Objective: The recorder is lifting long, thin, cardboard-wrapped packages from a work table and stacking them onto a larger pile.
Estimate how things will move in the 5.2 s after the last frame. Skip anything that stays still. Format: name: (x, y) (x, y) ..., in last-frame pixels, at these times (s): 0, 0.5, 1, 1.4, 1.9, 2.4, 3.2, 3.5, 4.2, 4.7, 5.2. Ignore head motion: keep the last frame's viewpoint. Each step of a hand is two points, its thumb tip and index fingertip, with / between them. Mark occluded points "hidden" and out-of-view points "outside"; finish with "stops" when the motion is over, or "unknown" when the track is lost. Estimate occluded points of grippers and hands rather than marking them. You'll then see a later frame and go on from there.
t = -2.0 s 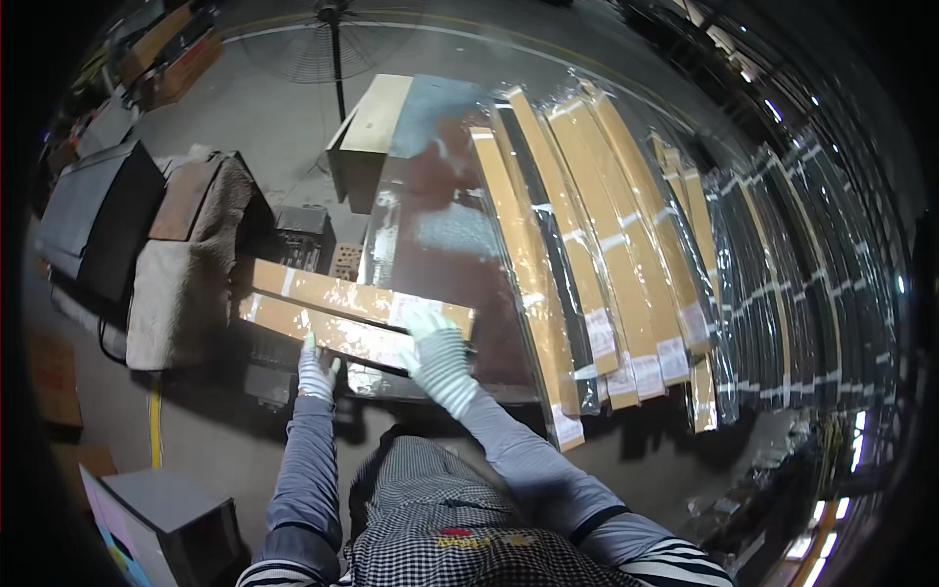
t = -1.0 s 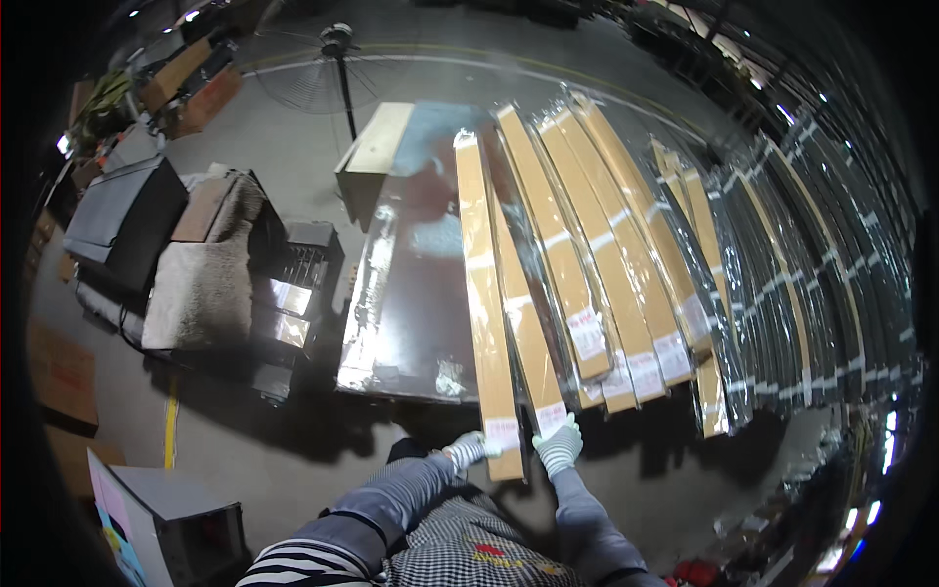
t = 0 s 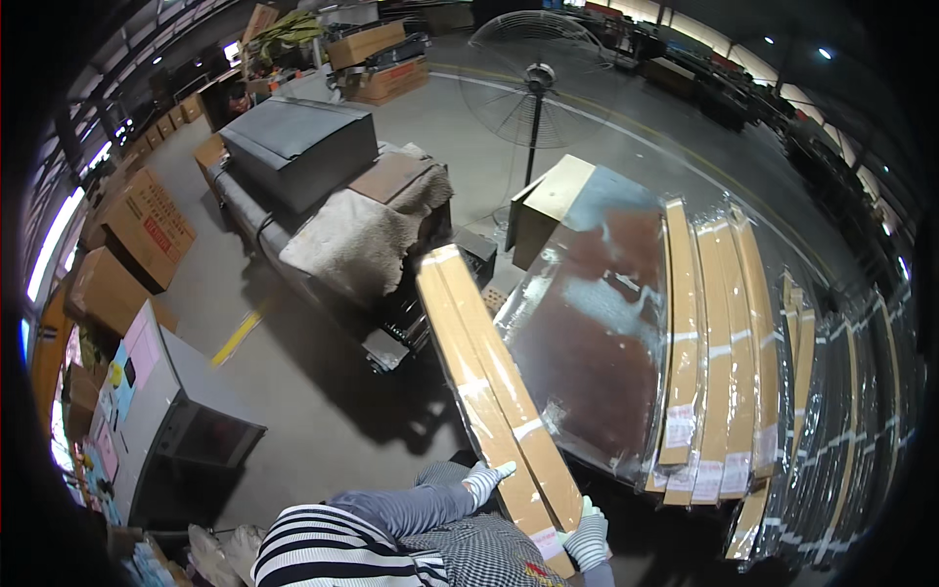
long wrapped cardboard package: (477, 404) (446, 352) (483, 311) (487, 295) (487, 295) hidden hidden hidden hidden hidden hidden
long wrapped cardboard package: (514, 396) (483, 338) (509, 269) (503, 279) (503, 279) hidden hidden hidden hidden hidden hidden
long wrapped cardboard package: (682, 335) (682, 335) (682, 335) (674, 342) (585, 373) (582, 387) (499, 375) (477, 358) (544, 301) (544, 301) hidden
long wrapped cardboard package: hidden hidden hidden hidden (682, 349) (621, 367) (529, 340) (501, 325) (558, 282) (558, 282) hidden
long wrapped cardboard package: hidden hidden hidden hidden hidden (672, 350) (672, 350) (672, 350) (666, 359) (610, 378) (606, 389)
long wrapped cardboard package: hidden hidden hidden (695, 359) (695, 359) (695, 359) (695, 359) (695, 359) (695, 359) (689, 360) (644, 382)
left hand: (513, 466)/(512, 457) (467, 377)/(461, 374) (442, 337)/(447, 341) (551, 406)/(554, 415) (570, 470)/(570, 467) (574, 507)/(572, 499) (508, 404)/(503, 402) (485, 383)/(468, 387) (532, 418)/(536, 426) (585, 482)/(584, 481) (577, 500)/(573, 492)
right hand: (554, 533)/(587, 500) (539, 429)/(560, 382) (548, 336)/(572, 308) (644, 449)/(685, 431) (620, 475)/(659, 452) (589, 505)/(629, 475) (598, 454)/(606, 405) (564, 429)/(571, 386) (644, 466)/(679, 452) (644, 490)/(679, 475) (592, 515)/(637, 491)

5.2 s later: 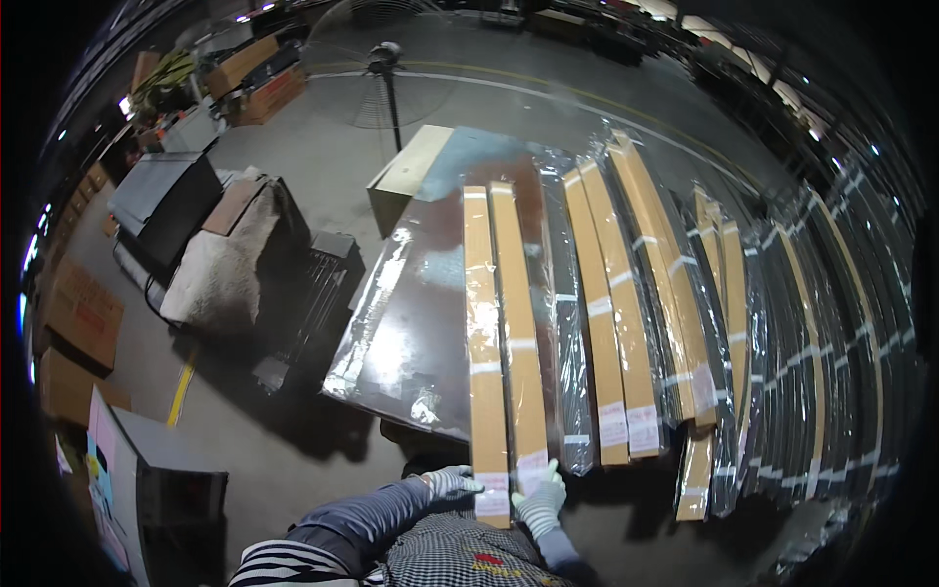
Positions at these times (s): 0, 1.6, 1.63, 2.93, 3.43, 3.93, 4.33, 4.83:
long wrapped cardboard package: (486, 360) (314, 343) (327, 337) hidden hidden hidden hidden hidden
long wrapped cardboard package: (522, 345) (334, 308) (348, 301) hidden hidden hidden hidden hidden
long wrapped cardboard package: (599, 311) (599, 311) (599, 311) (516, 358) (500, 382) (363, 401) (328, 372) (322, 313)
long wrapped cardboard package: (627, 301) (627, 301) (627, 301) (570, 368) (529, 357) (379, 366) (331, 328) (334, 278)
left hand: (485, 484)/(486, 473) (306, 349)/(325, 350) (314, 348)/(332, 349) (503, 480)/(505, 475) (513, 489)/(512, 479) (423, 429)/(423, 426) (360, 378)/(357, 376) (318, 344)/(330, 346)
right hand: (513, 494)/(557, 460) (362, 348)/(354, 314) (372, 350)/(368, 315) (576, 514)/(592, 505) (530, 487)/(572, 455) (488, 464)/(493, 409) (422, 406)/(424, 352) (354, 345)/(357, 316)

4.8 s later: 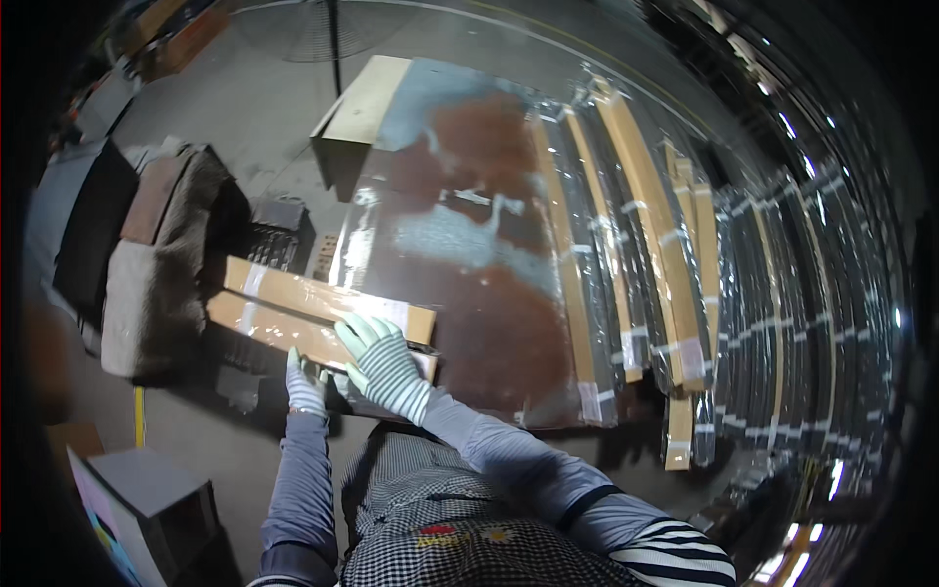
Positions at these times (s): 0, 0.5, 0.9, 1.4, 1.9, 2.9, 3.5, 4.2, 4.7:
long wrapped cardboard package: (326, 301) (323, 320) (323, 320) hidden hidden hidden hidden hidden hidden
long wrapped cardboard package: (572, 264) (572, 278) (559, 305) (526, 325) (454, 359) (356, 390) (433, 396) (433, 396) hidden
long wrapped cardboard package: (660, 235) (660, 235) (666, 240) (543, 286) (468, 317) (360, 337) (479, 367) (479, 367) hidden
long wrapped cardboard package: (607, 242) (607, 242) (607, 242) (607, 242) (607, 242) (607, 242) (607, 242) (619, 244) (526, 312)
long wrapped cardboard package: hidden hidden hidden (652, 252) (652, 252) (652, 252) (639, 266) (536, 319) (499, 324)
left hand: (294, 351)/(304, 346) (472, 421)/(475, 419) (537, 429)/(536, 423) (538, 442)/(538, 433) (517, 421)/(518, 415) (314, 377)/(314, 366) (522, 396)/(520, 396) (518, 434)/(524, 432) (539, 428)/(540, 430)
right hand: (357, 366)/(352, 329) (558, 406)/(590, 387) (683, 368)/(712, 353) (571, 420)/(592, 392) (551, 442)/(566, 397) (397, 373)/(389, 346) (634, 386)/(666, 360) (594, 373)/(613, 349) (560, 438)/(585, 396)

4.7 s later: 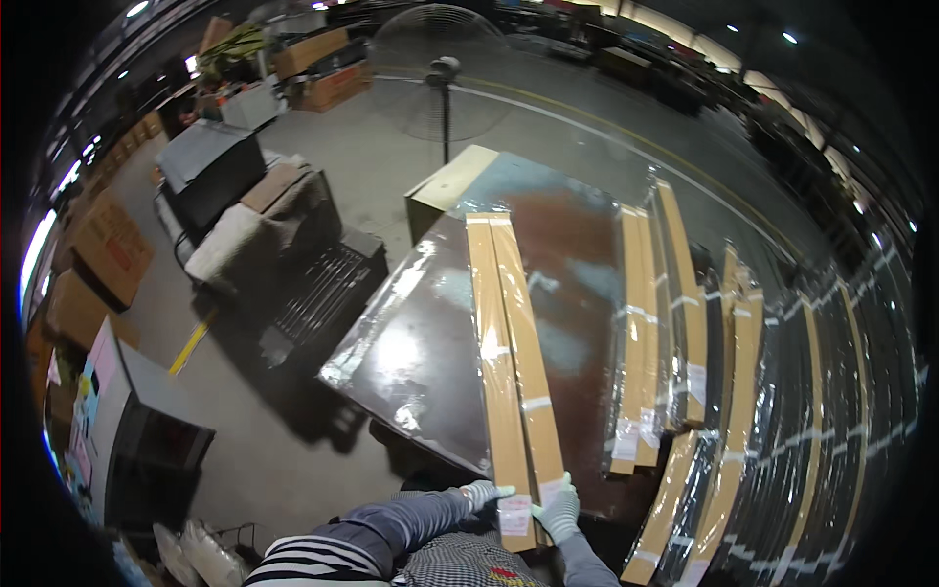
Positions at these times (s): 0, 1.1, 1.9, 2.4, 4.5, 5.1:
long wrapped cardboard package: (530, 374) (377, 317) (320, 272) (320, 272) hidden hidden
long wrapped cardboard package: (497, 374) (345, 333) (306, 290) (306, 290) hidden hidden
long wrapped cardboard package: (685, 301) (685, 301) (626, 306) (540, 349) (501, 307) (644, 354)
long wrapped cardboard package: hidden hidden (667, 316) (652, 310) (534, 300) (610, 329)
bunch of long wrapped packages: (726, 418) (726, 418) (726, 418) (726, 418) (726, 418) (728, 446)
left hand: (510, 491)/(514, 496) (347, 360)/(346, 355) (525, 411)/(531, 420) (517, 445)/(523, 442) (511, 377)/(514, 379) (736, 441)/(747, 417)
right hand: (527, 508)/(569, 475) (404, 357)/(404, 333) (596, 429)/(612, 410) (620, 413)/(655, 390) (531, 460)/(555, 453) outside

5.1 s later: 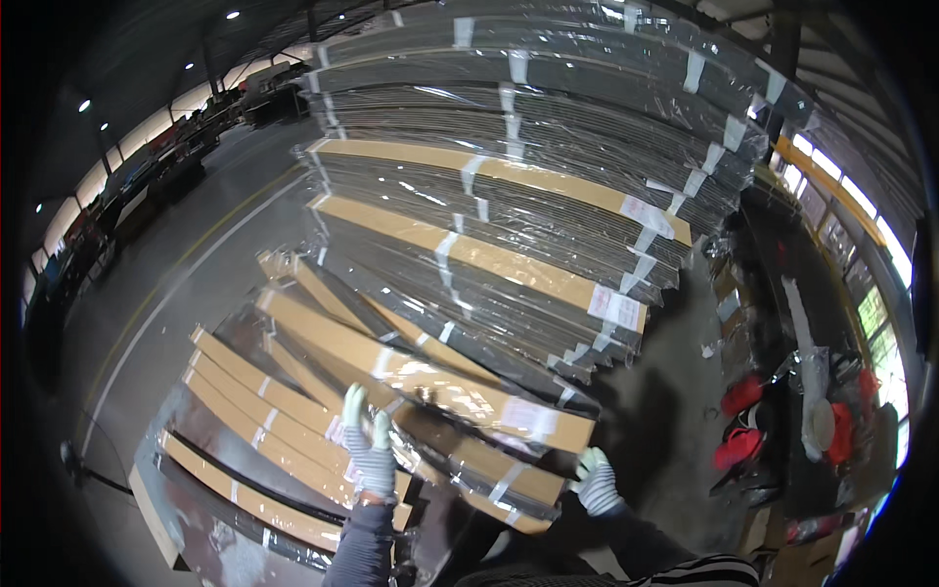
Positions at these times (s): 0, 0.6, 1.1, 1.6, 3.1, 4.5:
bunch of long wrapped packages: (418, 389) (416, 330) (386, 381) (376, 371) hidden hidden
stack of long wrapped packages: hidden hidden hidden hidden (561, 58) (530, 210)
left hand: (388, 416)/(366, 392) (563, 283)/(539, 283) (377, 427)/(341, 411) (297, 540)/(267, 556) (233, 547)/(205, 537) (709, 82)/(706, 54)
right hand: (612, 451)/(600, 452) (573, 393)/(570, 385) (545, 378)/(539, 380) (382, 327)/(385, 328) (567, 435)/(561, 425) (622, 311)/(626, 284)

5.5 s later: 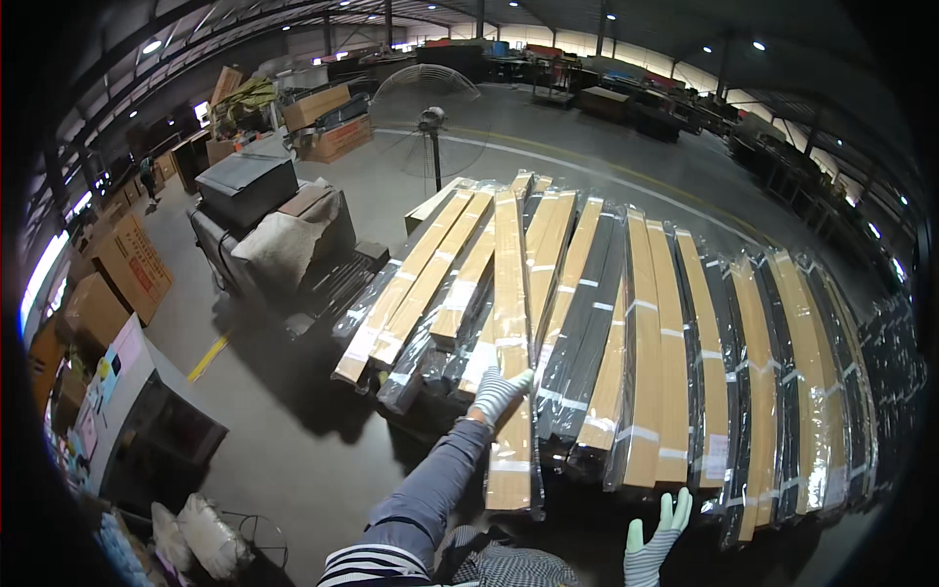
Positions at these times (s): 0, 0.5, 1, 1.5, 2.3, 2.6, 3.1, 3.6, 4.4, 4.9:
long wrapped cardboard package: (512, 345) (511, 350) (598, 344) (521, 307) hidden hidden hidden hidden hidden hidden
long wrapped cardboard package: (401, 282) (401, 282) (401, 282) (401, 282) (381, 283) (346, 263) (320, 254) (347, 270) (320, 298) (284, 333)
long wrapped cardboard package: hidden hidden hidden hidden (387, 275) (387, 275) (387, 275) (378, 275) (365, 315) (331, 339)
left hand: (520, 365)/(511, 358) (519, 385)/(508, 340) (599, 346)/(589, 320) (514, 382)/(510, 366) (255, 386)/(259, 381) (292, 342)/(299, 337) (311, 277)/(321, 273) (339, 315)/(351, 309) (317, 380)/(327, 375) (309, 393)/(324, 389)
right hand: (632, 522)/(666, 496) (583, 533)/(609, 510) (647, 529)/(673, 506) (656, 488)/(672, 460) (356, 381)/(365, 383) (322, 371)/(329, 367) (320, 341)/(340, 337) (327, 371)/(341, 364) (322, 411)/(353, 404) (345, 414)/(365, 387)

